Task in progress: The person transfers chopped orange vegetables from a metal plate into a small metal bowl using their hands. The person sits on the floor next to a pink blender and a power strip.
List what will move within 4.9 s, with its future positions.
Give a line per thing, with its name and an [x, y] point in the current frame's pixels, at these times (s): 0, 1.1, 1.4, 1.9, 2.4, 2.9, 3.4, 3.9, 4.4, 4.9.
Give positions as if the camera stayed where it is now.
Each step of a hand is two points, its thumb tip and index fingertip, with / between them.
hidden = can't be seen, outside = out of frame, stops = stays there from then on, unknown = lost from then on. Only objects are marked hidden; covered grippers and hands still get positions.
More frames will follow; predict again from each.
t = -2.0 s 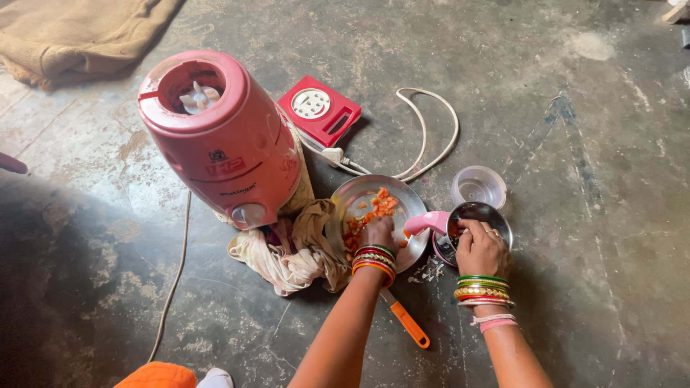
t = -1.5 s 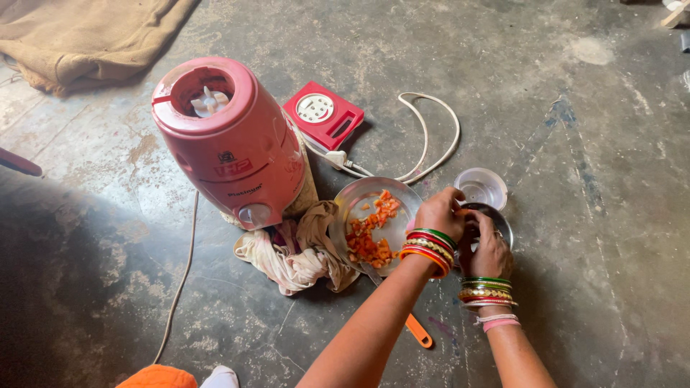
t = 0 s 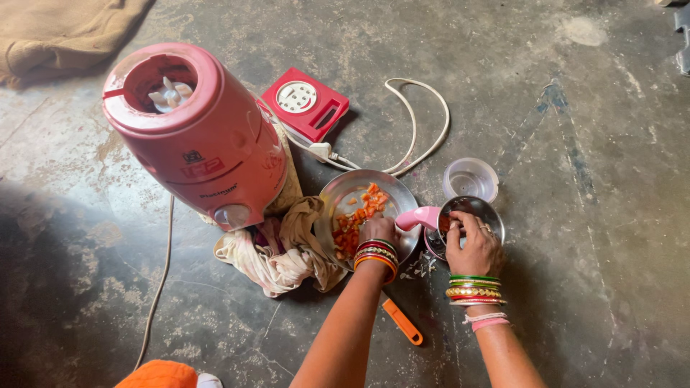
chopped orange vegetables: [356, 220] [355, 230] [355, 230] [356, 220] [354, 220] [353, 233] [353, 233] [355, 220] [353, 237] [353, 237]
left hand: [397, 233]/[393, 228] [452, 216]/[453, 209] [427, 199]/[429, 191] [389, 239]/[387, 235] [389, 214]/[389, 209] [454, 214]/[451, 192] [402, 203]/[404, 187] [376, 224]/[379, 223] [419, 199]/[419, 188] [447, 209]/[443, 192]

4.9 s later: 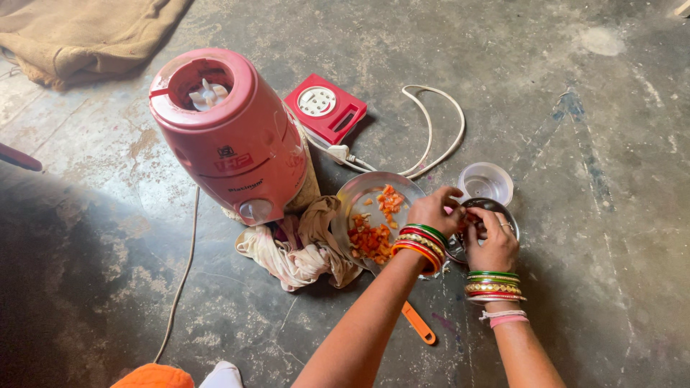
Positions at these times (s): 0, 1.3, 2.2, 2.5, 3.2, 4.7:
chopped orange vegetables: [372, 234] [367, 223] [373, 233] [373, 233] [367, 221] [371, 235]
left hand: [460, 209]/[457, 193] [392, 236]/[392, 239] [477, 209]/[473, 202] [474, 211]/[474, 207] [403, 236]/[397, 229] [465, 207]/[466, 200]
right hand: [472, 223]/[472, 208] [465, 225]/[461, 218] [470, 225]/[485, 197] [475, 223]/[477, 203] [466, 221]/[466, 215] [471, 223]/[480, 200]

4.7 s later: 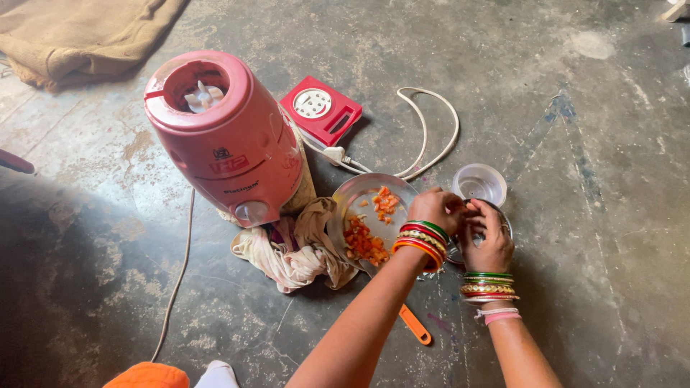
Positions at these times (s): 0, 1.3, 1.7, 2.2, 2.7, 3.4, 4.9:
chopped orange vegetables: [367, 236] [369, 222] [367, 221] [368, 236] [372, 213] [373, 215] [366, 237]
left hand: [460, 208]/[460, 201] [383, 230]/[383, 221] [386, 216]/[390, 210] [460, 213]/[460, 195] [389, 217]/[389, 193] [384, 213]/[388, 205] [451, 210]/[456, 205]
right hand: [466, 223]/[474, 201] [461, 221]/[460, 214] [460, 222]/[458, 215] [463, 227]/[463, 203] [458, 220]/[459, 213] [456, 220]/[457, 214] [459, 224]/[465, 205]

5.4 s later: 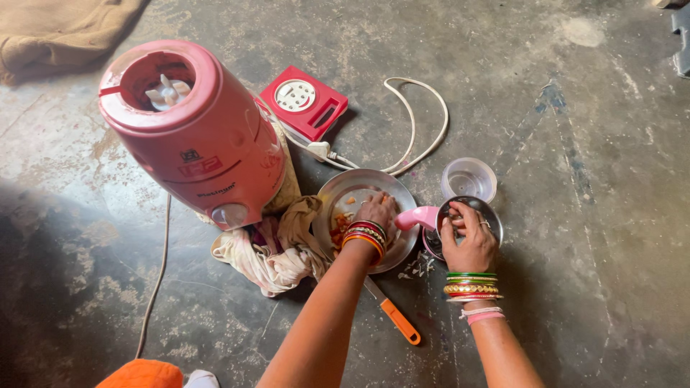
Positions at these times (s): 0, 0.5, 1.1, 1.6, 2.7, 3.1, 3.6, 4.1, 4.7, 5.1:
chopped orange vegetables: [347, 227] [354, 226] [347, 240] [347, 240] [353, 226] [343, 232] [345, 245] stops
left hand: [388, 218]/[392, 200] [381, 225]/[380, 220] [420, 191]/[412, 190] [443, 209]/[444, 204] [382, 218]/[383, 213] [397, 202]/[398, 197] [448, 206]/[450, 194] [440, 209]/[447, 189] [437, 197]/[443, 180] [389, 230]/[390, 215]
right hand: [447, 218]/[453, 203] [447, 220]/[451, 203] [447, 222]/[451, 204] [445, 226]/[451, 205] [446, 219]/[447, 211] [445, 220]/[447, 211] [448, 222]/[460, 197] [445, 223]/[453, 213] [449, 223]/[451, 214] [452, 223]/[449, 219]

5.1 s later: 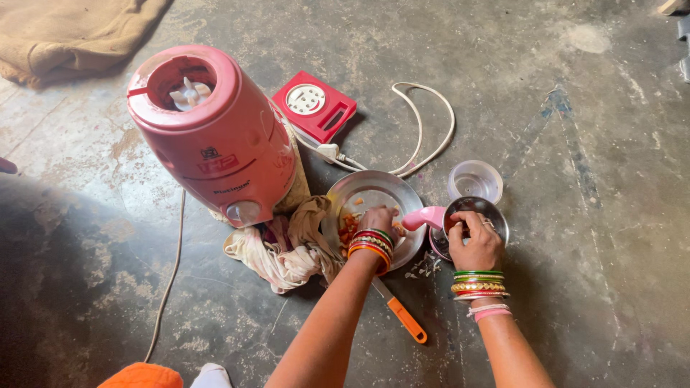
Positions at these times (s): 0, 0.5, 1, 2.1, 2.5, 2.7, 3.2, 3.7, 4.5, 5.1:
left hand: [395, 229]/[397, 214] [397, 235]/[397, 231] [383, 221]/[385, 217] [400, 218]/[401, 205] [396, 234]/[395, 235] [398, 232]/[396, 234] [404, 197]/[406, 191] [429, 205]/[430, 197] [385, 238]/[383, 233] [445, 202]/[441, 196]
right hand: [459, 222]/[456, 218] [457, 219]/[455, 217] [458, 221]/[456, 218] [462, 222]/[456, 220] [460, 220]/[457, 215] [459, 220]/[456, 215] [457, 222]/[455, 214] [456, 222]/[454, 215] [456, 220]/[453, 215] [458, 219]/[472, 197]

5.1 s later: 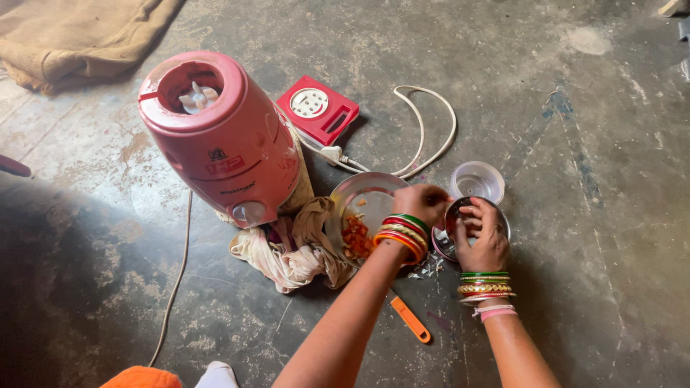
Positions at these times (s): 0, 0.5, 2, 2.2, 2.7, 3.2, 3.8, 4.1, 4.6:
chopped orange vegetables: [357, 237] [357, 237] [370, 229] [370, 229] [370, 230] [363, 239] [363, 239] [363, 239] [354, 236]
left hand: [448, 202]/[444, 197] [448, 207]/[447, 201] [372, 221]/[375, 220] [372, 220]/[375, 219] [378, 223]/[381, 220] [433, 201]/[439, 181] [448, 206]/[452, 189] [406, 223]/[406, 218] [395, 235]/[392, 238]
right hand: [461, 219]/[475, 197] [461, 219]/[461, 212] [461, 218]/[459, 213] [461, 219]/[459, 214] [461, 218]/[458, 215] [462, 219]/[471, 199] [458, 220]/[464, 204] [455, 218]/[456, 213] [457, 219]/[457, 212]

